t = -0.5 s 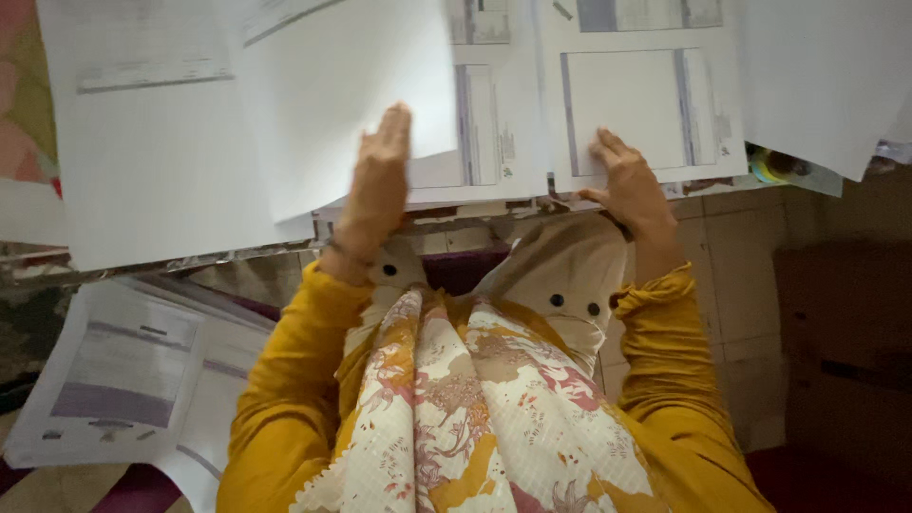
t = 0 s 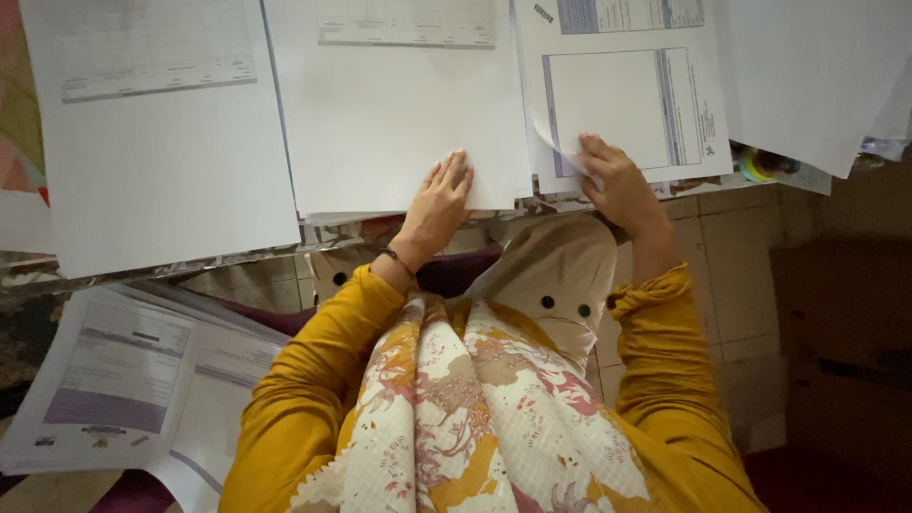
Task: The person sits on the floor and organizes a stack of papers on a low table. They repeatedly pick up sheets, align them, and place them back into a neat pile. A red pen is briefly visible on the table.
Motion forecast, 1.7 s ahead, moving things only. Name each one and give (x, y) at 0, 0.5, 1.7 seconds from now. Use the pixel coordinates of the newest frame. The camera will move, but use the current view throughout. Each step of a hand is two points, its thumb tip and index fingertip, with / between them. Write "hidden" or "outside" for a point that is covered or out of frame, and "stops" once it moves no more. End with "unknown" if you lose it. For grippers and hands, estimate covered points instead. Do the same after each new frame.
printed form with purple bands: (623, 78) (575, 65) (486, 91)
white sheet with printed table: (164, 131) (164, 131) (339, 70)
left hand: (478, 220)/(476, 172) (407, 195)/(393, 171) (376, 157)/(400, 109)
right hand: (579, 187)/(570, 165) (514, 138)/(485, 128) (569, 201)/(584, 153)

